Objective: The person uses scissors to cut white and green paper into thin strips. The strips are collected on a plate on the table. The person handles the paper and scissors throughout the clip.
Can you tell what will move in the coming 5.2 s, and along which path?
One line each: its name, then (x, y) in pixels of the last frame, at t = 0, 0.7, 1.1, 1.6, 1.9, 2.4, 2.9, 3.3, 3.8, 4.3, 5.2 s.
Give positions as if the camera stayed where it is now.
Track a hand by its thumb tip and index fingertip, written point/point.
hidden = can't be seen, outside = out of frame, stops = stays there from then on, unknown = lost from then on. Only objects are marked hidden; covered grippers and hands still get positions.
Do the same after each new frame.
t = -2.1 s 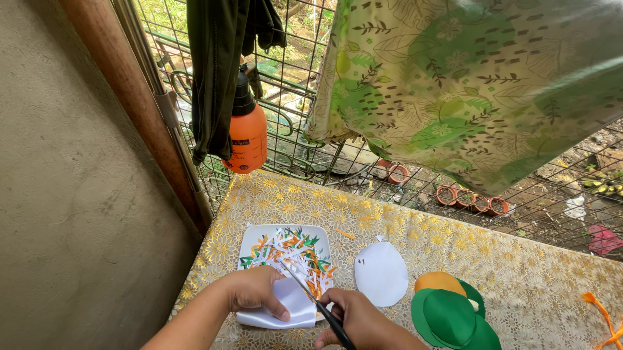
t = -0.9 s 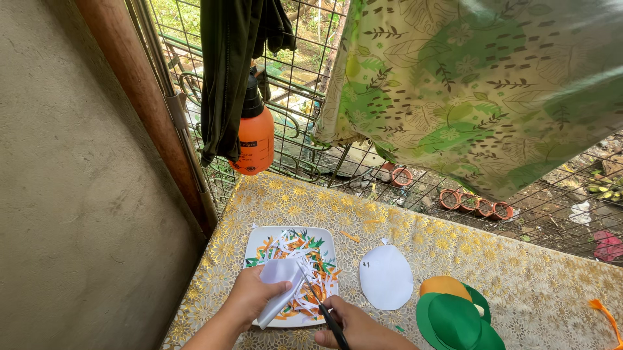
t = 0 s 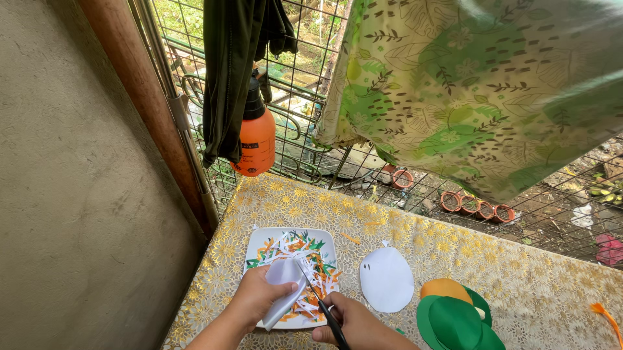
black-handled scissors: (320, 301) (321, 305) (324, 305) (322, 299) (324, 302) (322, 307) (318, 292) (323, 270) (355, 213) (331, 276) (319, 294)
folded white paper: (284, 289) (282, 294) (280, 297) (283, 295) (281, 295) (281, 298) (284, 300) (287, 296) (301, 242) (284, 242) (282, 253)
left hand: (295, 287)/(292, 277) (293, 296)/(291, 284) (292, 299)/(291, 284) (296, 300)/(297, 286) (292, 299)/(294, 287) (293, 303)/(295, 289) (293, 308)/(303, 289) (295, 308)/(301, 292) (289, 239)/(291, 235) (287, 243)/(287, 240) (287, 253)/(288, 253)
right hand: (312, 337)/(318, 315) (321, 339)/(322, 320) (326, 346)/(327, 316) (314, 341)/(328, 314) (324, 346)/(328, 314) (320, 346)/(334, 324) (316, 338)/(319, 299) (312, 302)/(320, 274) (324, 232)/(344, 214) (310, 300)/(322, 275) (302, 324)/(311, 296)

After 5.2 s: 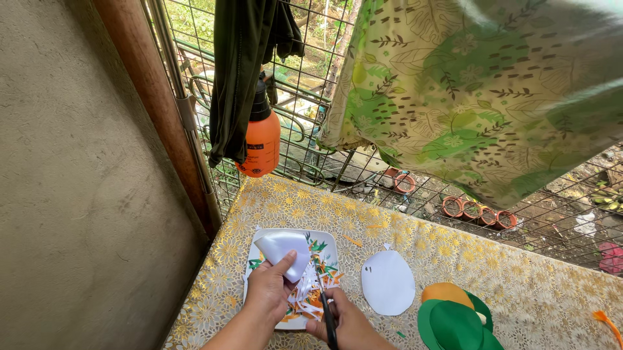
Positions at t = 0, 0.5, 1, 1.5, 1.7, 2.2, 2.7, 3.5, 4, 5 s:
black-handled scissors: (323, 295) (321, 290) (323, 280) (324, 294) (326, 291) (325, 293) (322, 291) (327, 289) (330, 266) (321, 302)
folded white paper: (286, 253) (289, 254) (296, 264) (294, 267) (296, 267) (290, 267) (293, 265) (296, 277) (306, 280) (289, 288)
left hand: (291, 252)/(292, 253) (296, 254)/(298, 255) (303, 266)/(304, 267) (298, 271)/(299, 271) (301, 272)/(303, 271) (294, 272)/(296, 272) (299, 270)/(302, 270) (301, 285)/(304, 284) (297, 265)/(303, 268) (294, 269)/(296, 272)
right hand: (306, 324)/(315, 297) (305, 319)/(315, 300) (306, 301)/(315, 290) (313, 324)/(318, 300) (316, 325)/(324, 304) (317, 324)/(319, 297) (313, 325)/(318, 303) (312, 311)/(321, 298) (311, 295)/(323, 269) (312, 337)/(316, 313)

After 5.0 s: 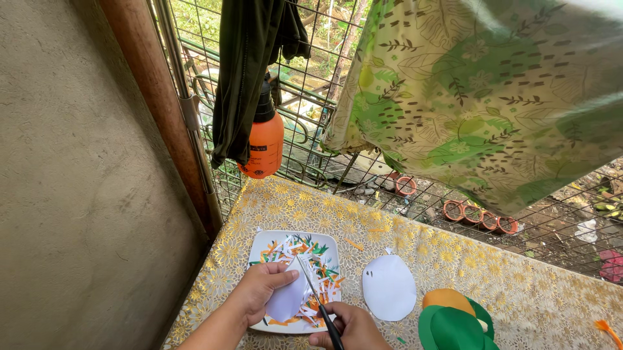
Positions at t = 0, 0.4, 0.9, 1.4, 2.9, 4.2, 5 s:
black-handled scissors: (321, 306) (320, 298) (320, 298) (320, 300) (326, 290) (315, 300) (312, 303)
folded white paper: (290, 292) (288, 300) (286, 300) (283, 301) (283, 256) (286, 274) (282, 267)
left hand: (295, 272)/(297, 276) (301, 285)/(300, 285) (299, 286)/(299, 284) (297, 283)/(296, 282) (283, 256)/(284, 257) (288, 271)/(290, 272) (285, 266)/(287, 267)
right hand: (312, 341)/(316, 317) (314, 328)/(317, 308) (311, 333)/(318, 307) (312, 340)/(320, 309) (310, 309)/(318, 293) (306, 317)/(311, 316) (304, 321)/(307, 318)

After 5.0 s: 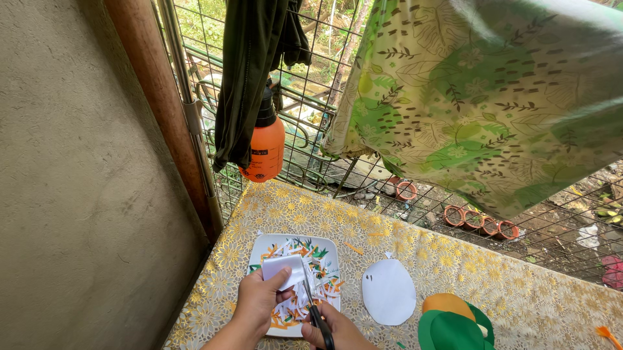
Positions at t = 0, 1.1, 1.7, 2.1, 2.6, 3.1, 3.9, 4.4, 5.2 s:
black-handled scissors: (312, 306) (316, 301) (318, 299) (313, 301) (316, 300) (310, 301) (314, 300) (329, 279) (316, 291)
folded white paper: (283, 270) (283, 270) (287, 274) (284, 270) (282, 267) (282, 267) (289, 276) (291, 286) (289, 252)
left hand: (286, 269)/(287, 270) (287, 269)/(287, 270) (291, 272)/(292, 272) (289, 268)/(290, 269) (285, 265)/(285, 269) (287, 266)/(287, 266) (296, 274)/(298, 273) (299, 284)/(299, 282) (284, 251)/(286, 252)
right hand: (304, 324)/(307, 321) (304, 322)/(309, 315) (304, 326)/(313, 315) (300, 326)/(309, 314) (302, 329)/(311, 312) (297, 332)/(307, 317) (302, 330)/(308, 313) (310, 305)/(320, 285) (306, 328)/(313, 296)

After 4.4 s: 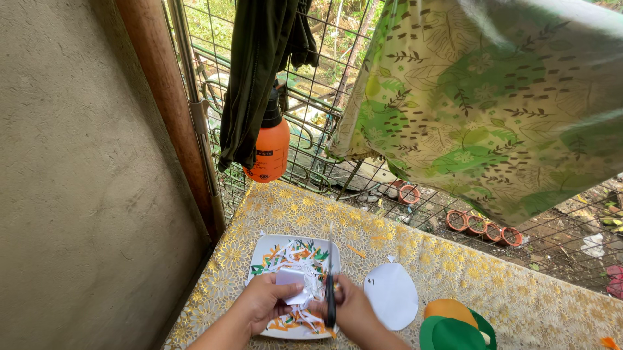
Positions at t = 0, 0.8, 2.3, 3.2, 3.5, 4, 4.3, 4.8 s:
black-handled scissors: (330, 280) (317, 292) (321, 295) (321, 296) (329, 289) (353, 241) (334, 280) (323, 289)
folded white paper: (292, 286) (290, 252) (293, 264) (295, 277) (295, 279) (323, 253) (305, 250) (303, 262)
left hand: (299, 285)/(300, 282) (285, 251)/(287, 253) (290, 262)/(290, 262) (294, 274)/(292, 264) (292, 277)/(285, 252) (310, 265)/(313, 265) (297, 252)/(298, 252) (298, 264)/(302, 268)
right hand: (310, 306)/(321, 286) (307, 329)/(314, 296) (313, 325)/(321, 310) (318, 331)/(320, 304) (318, 318)/(326, 301) (322, 269)/(340, 247) (317, 305)/(328, 286) (313, 313)/(317, 304)

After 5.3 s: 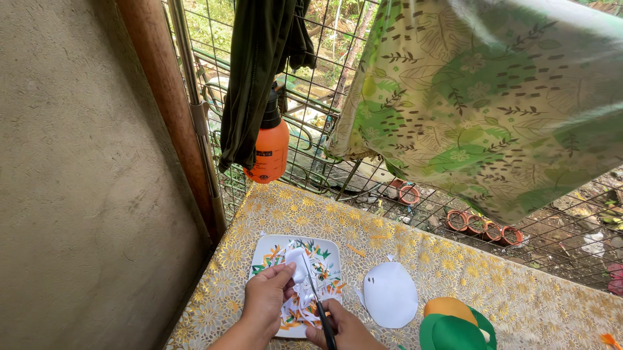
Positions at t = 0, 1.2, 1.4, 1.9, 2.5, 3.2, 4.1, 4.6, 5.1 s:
black-handled scissors: (318, 301) (321, 296) (322, 296) (319, 292) (321, 293) (332, 266) (324, 297) (323, 295) (318, 298)
folded white paper: (296, 263) (300, 261) (298, 261) (295, 259) (302, 272) (307, 276) (304, 263) (308, 279) (306, 279)
left hand: (291, 265)/(294, 270) (298, 259)/(300, 263) (296, 260)/(296, 264) (297, 259)/(299, 262) (303, 268)/(302, 273) (305, 275)/(302, 267) (296, 268)/(302, 273) (302, 273)/(304, 278) (301, 273)/(305, 279)
right hand: (308, 330)/(314, 314) (303, 319)/(312, 311) (312, 320)/(318, 311) (308, 319)/(316, 307) (313, 316)/(316, 313) (316, 293)/(326, 277) (313, 324)/(318, 307) (312, 323)/(320, 314) (309, 326)/(318, 318)

